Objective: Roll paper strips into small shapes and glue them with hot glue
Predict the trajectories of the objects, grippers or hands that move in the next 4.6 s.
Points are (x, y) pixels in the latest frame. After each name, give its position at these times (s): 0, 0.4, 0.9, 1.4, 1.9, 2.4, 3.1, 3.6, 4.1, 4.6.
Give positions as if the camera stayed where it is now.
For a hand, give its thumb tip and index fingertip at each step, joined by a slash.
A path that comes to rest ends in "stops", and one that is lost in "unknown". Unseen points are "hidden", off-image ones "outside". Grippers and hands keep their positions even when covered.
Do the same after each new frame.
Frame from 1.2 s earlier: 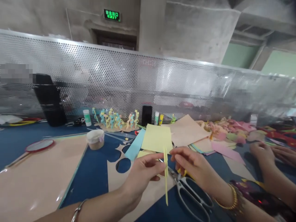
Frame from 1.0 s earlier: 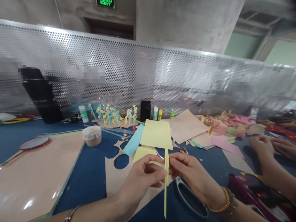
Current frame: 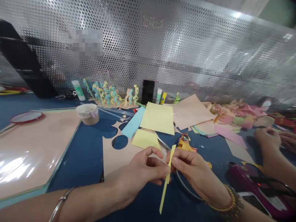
left hand: (173, 168)/(162, 160) (173, 166)/(165, 161) (174, 169)/(162, 163) (173, 169)/(161, 163) (170, 166)/(159, 164) (171, 166)/(159, 162) (170, 165)/(158, 160) (170, 165)/(159, 160) (173, 166)/(167, 162) (176, 171)/(175, 170)
right hand: (170, 159)/(167, 165) (171, 157)/(169, 164) (171, 159)/(168, 166) (170, 159)/(167, 163) (171, 158)/(166, 160) (171, 159)/(167, 161) (173, 155)/(164, 155) (174, 155)/(166, 154) (173, 156)/(167, 158) (172, 157)/(168, 164)

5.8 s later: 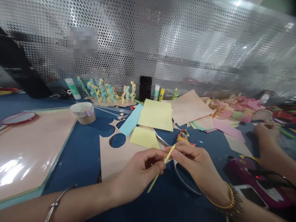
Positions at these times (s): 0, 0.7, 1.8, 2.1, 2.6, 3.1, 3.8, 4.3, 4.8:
thin yellow paper strip: (162, 168) (162, 171) (164, 178) (164, 178) (166, 172) (165, 169) (162, 175) (161, 177) (163, 175)
left hand: (169, 163)/(172, 161) (169, 164)/(172, 163) (173, 170)/(172, 166) (171, 166)/(165, 161) (171, 163)/(166, 159) (171, 168)/(168, 172) (170, 166)/(169, 170) (170, 162)/(169, 175) (171, 171)/(172, 176)
right hand: (170, 151)/(164, 152) (172, 144)/(165, 149) (168, 153)/(170, 163) (166, 156)/(167, 166) (167, 153)/(171, 165) (166, 154)/(173, 165) (168, 151)/(171, 163) (169, 148)/(164, 158) (171, 147)/(167, 157)

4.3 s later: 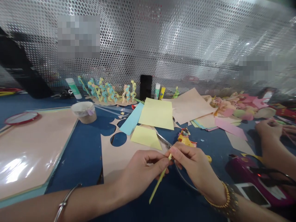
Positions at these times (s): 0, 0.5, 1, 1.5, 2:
thin yellow paper strip: (162, 175) (164, 173) (166, 168) (165, 171) (163, 163)
left hand: (171, 160)/(170, 173) (171, 170)/(173, 174) (170, 162)/(171, 168) (171, 165)/(175, 171) (165, 158)/(168, 162)
right hand: (170, 146)/(165, 157) (172, 145)/(168, 155) (168, 149)/(166, 156) (169, 151)/(161, 152) (177, 141)/(169, 138)

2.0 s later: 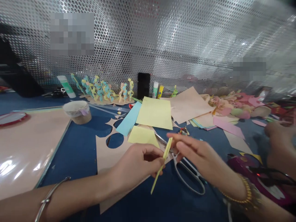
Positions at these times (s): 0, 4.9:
thin yellow paper strip: (162, 165) (154, 147)
yellow hot glue gun: (184, 134) (201, 153)
left hand: (164, 160)/(167, 164) (156, 141)/(158, 132)
right hand: (177, 142)/(168, 139) (201, 144)/(195, 139)

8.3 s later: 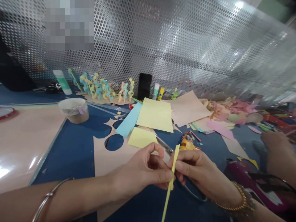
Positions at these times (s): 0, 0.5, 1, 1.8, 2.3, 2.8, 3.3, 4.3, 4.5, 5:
thin yellow paper strip: (171, 183) (171, 182) (172, 182) (169, 179) (169, 180) (169, 181) (168, 181) (168, 182) (168, 182) (171, 174)
left hand: (178, 174)/(162, 159) (178, 168)/(166, 160) (179, 173)/(165, 160) (174, 169)/(163, 159) (175, 171)/(163, 161) (177, 172)/(163, 161) (176, 173)/(163, 161) (175, 173)/(163, 160) (175, 173)/(163, 160) (175, 168)/(164, 159)
right hand: (173, 166)/(170, 172) (173, 161)/(171, 168) (174, 163)/(171, 169) (173, 162)/(168, 169) (175, 157)/(170, 163) (176, 157)/(173, 162) (179, 156)/(177, 162) (173, 162)/(168, 166) (172, 161)/(171, 170) (173, 159)/(171, 167)

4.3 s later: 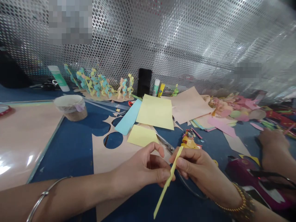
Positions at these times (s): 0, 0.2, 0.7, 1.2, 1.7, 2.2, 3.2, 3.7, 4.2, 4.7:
thin yellow paper strip: (168, 181) (168, 181) (171, 173) (171, 177) (170, 179) (169, 178) (164, 176) (167, 145) (149, 118) (146, 128)
left hand: (175, 173)/(163, 158) (176, 173)/(163, 158) (175, 167)/(164, 157) (178, 173)/(166, 160) (179, 172)/(169, 160) (178, 173)/(169, 158) (177, 169)/(173, 180) (167, 150)/(167, 156) (151, 119)/(148, 113) (153, 128)/(152, 136)
right hand: (173, 160)/(169, 165) (172, 160)/(172, 168) (173, 158)/(172, 166) (173, 158)/(169, 164) (172, 161)/(168, 167) (173, 163)/(168, 166) (170, 155)/(172, 162) (170, 142)/(169, 142) (152, 131)/(150, 137) (150, 139)/(150, 149)

